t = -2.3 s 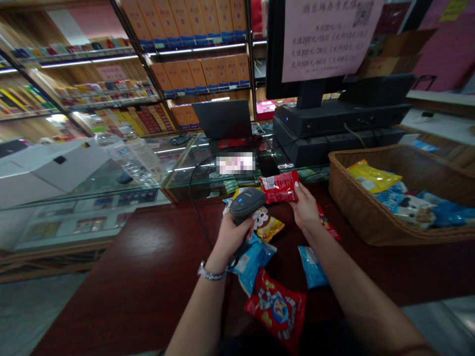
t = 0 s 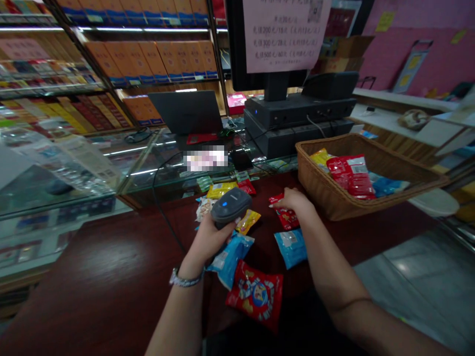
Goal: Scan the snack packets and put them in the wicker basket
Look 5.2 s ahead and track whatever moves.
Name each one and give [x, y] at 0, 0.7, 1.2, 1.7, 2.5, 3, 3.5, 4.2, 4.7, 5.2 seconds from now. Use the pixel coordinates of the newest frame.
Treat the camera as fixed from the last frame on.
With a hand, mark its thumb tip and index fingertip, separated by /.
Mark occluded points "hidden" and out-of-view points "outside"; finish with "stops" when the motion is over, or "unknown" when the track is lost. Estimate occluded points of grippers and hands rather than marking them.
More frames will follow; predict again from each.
gray barcode scanner: [230, 207] [234, 208] [233, 207] [232, 207] [241, 212] [239, 211] [238, 211] [247, 223] [236, 212] [230, 206]
red snack packet: [286, 212] [277, 187] [265, 205] [263, 197] [260, 184] [334, 145] [361, 159] stops
blue snack packet: [292, 247] [292, 247] [292, 247] [292, 247] [292, 247] [292, 247] [292, 247] [291, 258] [264, 214] [253, 185]
left hand: [238, 223]/[234, 221] [239, 223]/[240, 216] [237, 222]/[240, 213] [236, 222]/[240, 212] [241, 229]/[246, 222] [239, 227]/[243, 219] [240, 228]/[243, 218] [246, 242]/[250, 231] [239, 227]/[241, 216] [234, 221]/[235, 214]
right hand: [272, 208]/[286, 192] [280, 187]/[278, 180] [265, 203]/[267, 184] [263, 195]/[264, 192] [267, 175]/[265, 181] [333, 161]/[352, 142] [284, 204]/[278, 195] [283, 257]/[276, 248] [264, 197]/[267, 193] [265, 182]/[269, 182]

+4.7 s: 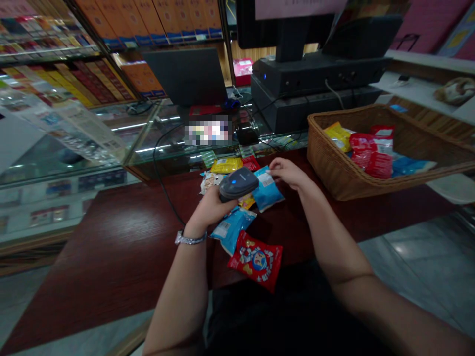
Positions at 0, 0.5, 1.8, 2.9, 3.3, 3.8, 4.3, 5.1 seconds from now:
gray barcode scanner: [237, 185] [232, 180] hidden [224, 179] [221, 177] [212, 174] [215, 175] [223, 177]
blue snack packet: [266, 189] [256, 158] [400, 147] stops
red snack packet: [256, 260] [256, 260] [256, 260] [259, 254] [253, 197] [260, 178] [272, 200] [262, 158]
right hand: [267, 173]/[270, 169] [269, 157]/[273, 156] [284, 163]/[278, 161] [269, 258]/[250, 232] [261, 201]/[249, 190] [266, 177]/[258, 176] [267, 193]/[271, 185] [275, 152]/[277, 154]

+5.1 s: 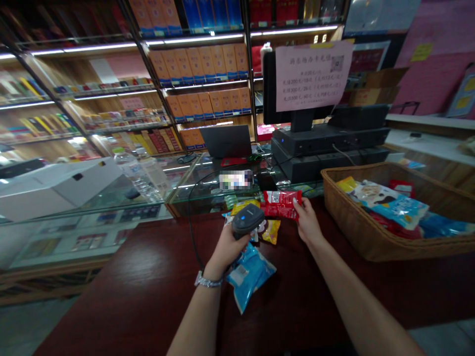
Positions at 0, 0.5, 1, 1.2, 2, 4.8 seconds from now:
red snack packet: [282, 205] [279, 206] [342, 183] [382, 175] [351, 188] [351, 188]
right hand: [294, 200]/[296, 202] [290, 203]/[291, 203] [347, 195]/[348, 190] [367, 187]/[368, 179] [308, 195]/[308, 189] [331, 194]/[355, 177]

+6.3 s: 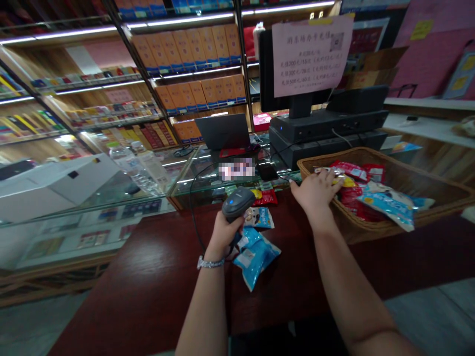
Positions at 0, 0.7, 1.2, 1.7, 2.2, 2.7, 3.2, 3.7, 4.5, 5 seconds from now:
gray barcode scanner: [237, 204] [235, 203] [235, 203] [245, 204] [251, 208] [246, 205] [248, 206] [242, 203] [238, 201] [237, 201]
blue snack packet: [259, 218] [253, 216] [270, 194] [270, 193] [269, 191] [282, 177] [311, 161] [308, 166] stops
red snack packet: [266, 197] [266, 197] [266, 197] [266, 197] [266, 197] [266, 197] [266, 197] [266, 197] [265, 198] [265, 208]
left hand: [246, 218]/[243, 220] [244, 217]/[241, 220] [244, 217]/[241, 222] [251, 219]/[248, 223] [257, 223]/[256, 222] [253, 220]/[249, 225] [253, 221]/[249, 226] [248, 218]/[245, 224] [244, 217]/[242, 223] [245, 216]/[243, 223]
right hand: [295, 180]/[312, 175] [260, 225]/[251, 210] [270, 197]/[269, 193] [270, 196]/[270, 192] [270, 197]/[269, 190] [287, 181]/[283, 180] [303, 176]/[308, 165] [284, 191]/[283, 182] [265, 204]/[266, 203] [267, 211]/[274, 200]

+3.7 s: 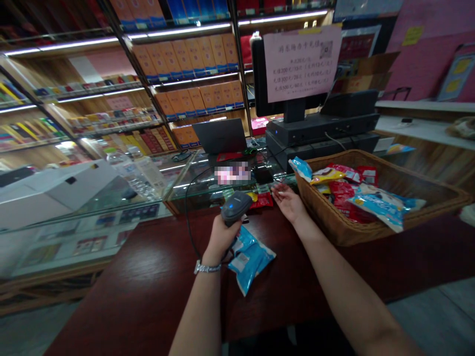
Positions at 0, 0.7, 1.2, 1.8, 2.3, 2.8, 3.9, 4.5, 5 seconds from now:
gray barcode scanner: [236, 207] [233, 204] [232, 205] [234, 207] [242, 209] [242, 209] [236, 209] [223, 204] [222, 206]
red snack packet: [263, 200] [261, 201] [261, 211] [270, 194] [265, 190] [262, 190] [334, 143] [343, 168] [343, 168]
yellow snack packet: [252, 197] [252, 197] [252, 197] [252, 197] [252, 197] [252, 197] [252, 197] [251, 204] [257, 209]
left hand: [242, 222]/[239, 227] [239, 221]/[237, 227] [239, 220]/[237, 227] [241, 221]/[238, 228] [248, 224]/[245, 228] [249, 223]/[246, 225] [245, 222]/[242, 228] [235, 216]/[233, 222] [234, 216]/[234, 222]
right hand: [279, 194]/[278, 185] [261, 208]/[263, 207] [264, 215]/[270, 203] [267, 202]/[274, 194] [265, 200]/[270, 192] [267, 198]/[264, 195] [338, 141]/[321, 134] [251, 205]/[250, 200] [261, 215]/[263, 205]

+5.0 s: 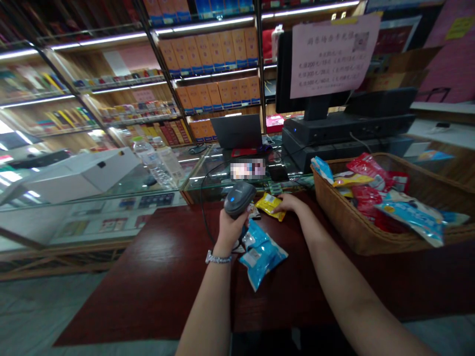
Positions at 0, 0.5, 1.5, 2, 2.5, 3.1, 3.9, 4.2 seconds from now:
gray barcode scanner: [238, 199] [241, 199] [251, 203] [245, 201] [242, 199] [223, 195] stops
yellow snack packet: [271, 206] [273, 213] [268, 181] [335, 127] [441, 201] hidden hidden hidden
blue and white snack packet: [254, 212] [254, 212] [254, 212] [254, 212] [254, 212] [244, 210] [257, 200] [258, 198]
left hand: [250, 210]/[248, 216] [251, 211]/[250, 216] [258, 217]/[254, 224] [253, 215]/[250, 221] [253, 214]/[250, 217] [237, 203]/[236, 209] stops
right hand: [273, 212]/[275, 202] [275, 216]/[276, 208] [274, 191]/[269, 177] [325, 141]/[327, 132] [327, 140]/[320, 134] [241, 214]/[250, 200] [258, 197]/[257, 191] [262, 190]/[259, 195]

